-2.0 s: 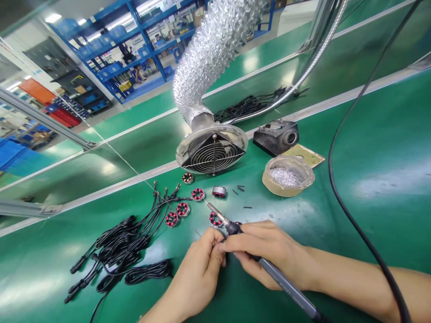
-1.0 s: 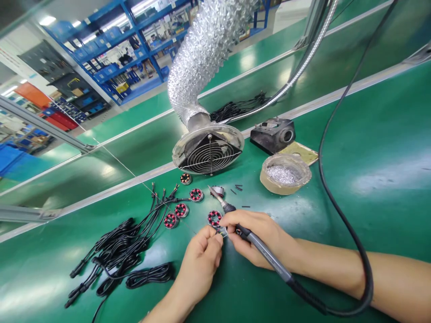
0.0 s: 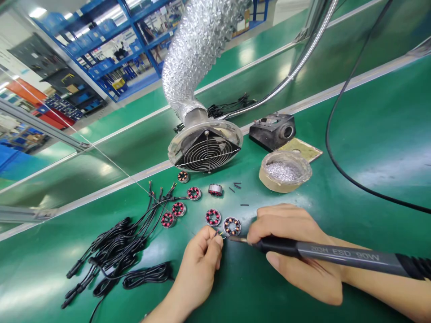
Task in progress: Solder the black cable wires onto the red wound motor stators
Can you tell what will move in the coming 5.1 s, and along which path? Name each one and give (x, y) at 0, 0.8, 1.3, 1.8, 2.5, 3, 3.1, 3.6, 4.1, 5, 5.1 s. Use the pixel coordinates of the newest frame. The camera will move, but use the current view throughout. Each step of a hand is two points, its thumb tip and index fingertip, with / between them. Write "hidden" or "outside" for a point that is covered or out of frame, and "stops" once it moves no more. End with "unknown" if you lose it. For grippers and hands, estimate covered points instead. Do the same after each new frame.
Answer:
grey soldering iron: (313, 250) (352, 251) (347, 234) (254, 250) (248, 252) (246, 239) (243, 246) (246, 247) (246, 248) (248, 240) (247, 240)
copper wound motor stator: (232, 226) (232, 226) (231, 226) (236, 241) (231, 254) (256, 280) stops
red wound motor stator: (213, 217) (213, 217) (213, 217) (213, 217) (213, 217) (226, 230) (225, 236) (228, 241) (227, 242) (229, 239) (228, 239)
bundled black cable: (147, 275) (146, 277) (142, 279) (140, 279) (146, 280) (140, 287) stops
thin silver solder wire: (121, 169) (119, 167) (112, 163) (123, 150) (136, 151) (120, 157) (138, 147) (135, 155) (138, 152) (142, 156) (135, 157)
left hand: (226, 230)/(217, 250) (227, 231)/(216, 252) (215, 227)/(217, 246) (224, 240)/(219, 255) (219, 265)/(232, 263) (215, 229)/(220, 232) (222, 235)/(220, 237) (219, 235)/(212, 246) (224, 249)/(215, 255) (177, 226)/(179, 232) (162, 218)/(164, 222)
right hand: (272, 250)/(259, 254) (289, 233)/(271, 227) (295, 205)/(283, 195) (239, 246)/(229, 241) (233, 243)/(222, 248) (232, 235)/(222, 227) (233, 240)/(220, 234) (232, 249)/(221, 239) (232, 249)/(222, 238) (232, 241)/(219, 233) (232, 240)/(219, 233)

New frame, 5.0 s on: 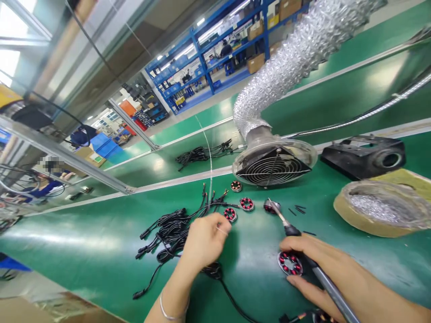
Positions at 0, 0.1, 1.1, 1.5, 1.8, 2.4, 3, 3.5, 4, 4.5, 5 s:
grey soldering iron: (318, 273) (317, 272) (316, 270) (316, 270) (317, 271) (317, 271) (317, 273) (322, 271) (360, 278) (355, 280) (347, 280)
red wound motor stator: (290, 263) (290, 262) (290, 263) (290, 264) (290, 263) (290, 264) (290, 263) (297, 261) stops
bundled black cable: hidden hidden hidden hidden hidden hidden (181, 238) (170, 249) (199, 247) (213, 243) (212, 244)
thin silver solder wire: (210, 161) (203, 161) (204, 163) (191, 165) (190, 163) (189, 162) (193, 163) (184, 160) (223, 160) (239, 148) (212, 165)
left hand: (232, 229)/(231, 236) (216, 217)/(217, 222) (211, 211)/(211, 216) (197, 209)/(200, 207) (187, 206)/(186, 210) (190, 204)/(191, 205) (188, 208)/(193, 213) (132, 229)/(135, 232) (251, 245)/(256, 252) (283, 251)/(280, 273) (289, 258)/(285, 281)
right hand: (293, 266)/(279, 251) (294, 266)/(280, 251) (293, 264)/(279, 247) (294, 263)/(279, 248) (292, 263)/(278, 248) (293, 263)/(279, 249) (294, 265)/(280, 251) (303, 264)/(282, 247) (307, 253)/(302, 240) (307, 268)/(301, 246) (299, 258)/(294, 242)

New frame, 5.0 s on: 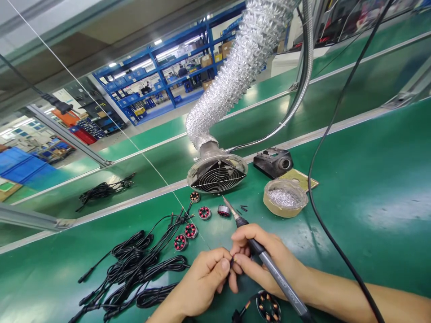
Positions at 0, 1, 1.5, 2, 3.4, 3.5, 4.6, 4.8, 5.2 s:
grey soldering iron: (266, 259) (253, 257) (257, 261) (261, 267) (304, 247) (304, 244) (299, 253) (300, 258) (300, 271)
bundled black cable: (165, 266) (170, 245) (172, 251) (174, 259) (165, 258) stops
right hand: (239, 253)/(233, 240) (231, 263)/(225, 244) unknown

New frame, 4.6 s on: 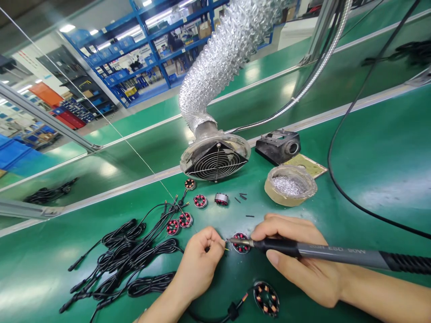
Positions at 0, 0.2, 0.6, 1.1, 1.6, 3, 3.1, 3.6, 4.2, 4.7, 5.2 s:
grey soldering iron: (311, 251) (311, 256) (312, 271) (313, 269) (313, 266) (265, 266) (265, 269) (259, 255) (311, 260) (316, 257) (319, 267)
thin silver solder wire: (152, 170) (152, 171) (152, 170) (151, 170) (151, 171) (146, 169) (141, 171) (140, 174) (143, 172) stops
left hand: (224, 239)/(217, 250) (224, 239)/(217, 251) (224, 240)/(218, 250) (225, 240)/(217, 250) (227, 239)/(217, 250) (226, 241)/(222, 259) (229, 240)/(222, 261) (228, 235)/(219, 252) stops
right hand: (269, 246)/(258, 248) (270, 251)/(257, 253) (270, 261)/(255, 259) (272, 261)/(255, 258) (272, 259)/(257, 256) (237, 245)/(221, 250) (236, 245)/(222, 249) (238, 242)/(225, 242) (264, 246)/(244, 234) (274, 255)/(259, 254) (274, 257)/(259, 257)

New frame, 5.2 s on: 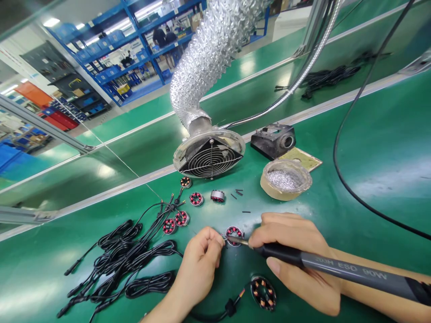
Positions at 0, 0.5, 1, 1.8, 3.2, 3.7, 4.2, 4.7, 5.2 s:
grey soldering iron: (313, 261) (313, 260) (261, 267) (265, 258) (316, 251) (315, 258) (319, 268) (377, 255) (395, 257)
bundled black cable: (155, 249) (155, 249) (153, 250) (153, 254) (157, 252) (157, 252) (157, 252) (154, 254) (149, 261)
left hand: (225, 230)/(219, 250) (225, 230)/(219, 250) (223, 237)/(222, 262) (232, 235)/(220, 256) (229, 234)/(219, 248) (229, 232)/(219, 250) (230, 231)/(220, 250) (230, 232)/(221, 249) (221, 231)/(220, 246)
right hand: (269, 253)/(254, 254) (266, 251)/(249, 245) (235, 243)/(223, 251) (237, 241)/(224, 246) (272, 249)/(257, 249) (273, 257)/(255, 255) (272, 257)/(258, 258) (314, 235)/(295, 222) (325, 217)/(311, 204)

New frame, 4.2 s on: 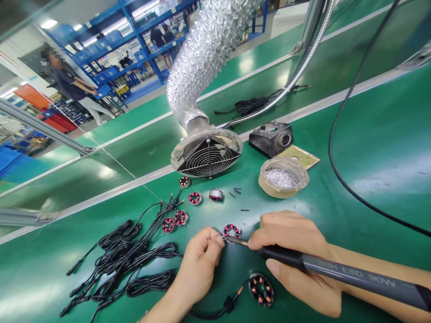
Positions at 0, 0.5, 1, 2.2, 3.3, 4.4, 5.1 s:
grey soldering iron: (313, 264) (366, 250) (388, 252) (247, 264) (193, 230) (122, 139) (235, 220)
red wound motor stator: (232, 233) (232, 233) (230, 235) (225, 259) (184, 230) (126, 152) (126, 152)
red wound motor stator: (216, 196) (216, 196) (216, 196) (216, 196) (216, 196) (216, 196) (223, 216)
bundled black cable: (150, 282) (150, 282) (150, 282) (150, 282) (63, 291) hidden hidden
bundled black cable: (156, 251) (154, 253) (151, 258) (153, 265) (81, 275) (85, 172) (85, 172)
thin silver solder wire: (135, 176) (133, 173) (130, 168) (158, 152) (106, 161) (57, 184) (141, 176)
left hand: (228, 229)/(219, 248) (227, 230)/(219, 247) (219, 230)/(219, 244) (217, 273)/(236, 256) (38, 316)/(69, 289) (72, 206)/(98, 213) (200, 218)/(210, 211)
right hand: (268, 255)/(253, 255) (307, 232)/(288, 219) (320, 214)/(307, 202) (225, 237)/(215, 238) (178, 218)/(163, 213) (117, 139)/(117, 132) (226, 206)/(216, 210)

